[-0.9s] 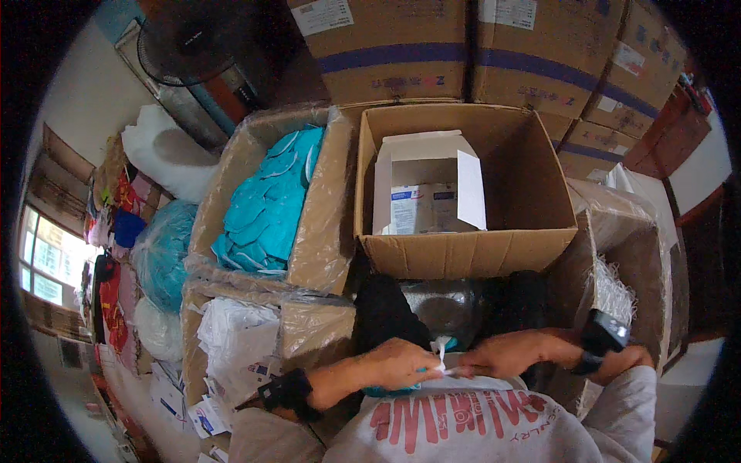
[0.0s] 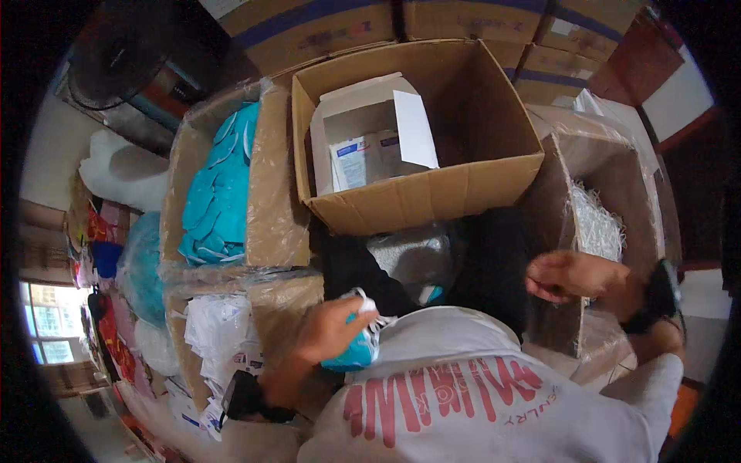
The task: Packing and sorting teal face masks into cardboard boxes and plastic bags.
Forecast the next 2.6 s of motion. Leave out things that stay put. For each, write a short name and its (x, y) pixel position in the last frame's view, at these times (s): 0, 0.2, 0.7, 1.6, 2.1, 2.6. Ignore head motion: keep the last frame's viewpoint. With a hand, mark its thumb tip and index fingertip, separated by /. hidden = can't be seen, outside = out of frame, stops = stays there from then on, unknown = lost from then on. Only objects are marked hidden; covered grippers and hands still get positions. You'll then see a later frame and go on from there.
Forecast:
bunch of teal face masks with white straps: (353, 343) (349, 311) (349, 294) (343, 225) (337, 221) (370, 228)
left hand: (377, 323)/(373, 314) (372, 284)/(367, 270) (352, 236)/(353, 247) (305, 181)/(310, 186) (277, 166)/(305, 176) (349, 183)/(362, 204)
right hand: (535, 279)/(531, 294) (457, 252)/(449, 258) (384, 277)/(364, 246) (329, 304)/(344, 303) (362, 200)/(350, 224) (315, 280)/(318, 280)

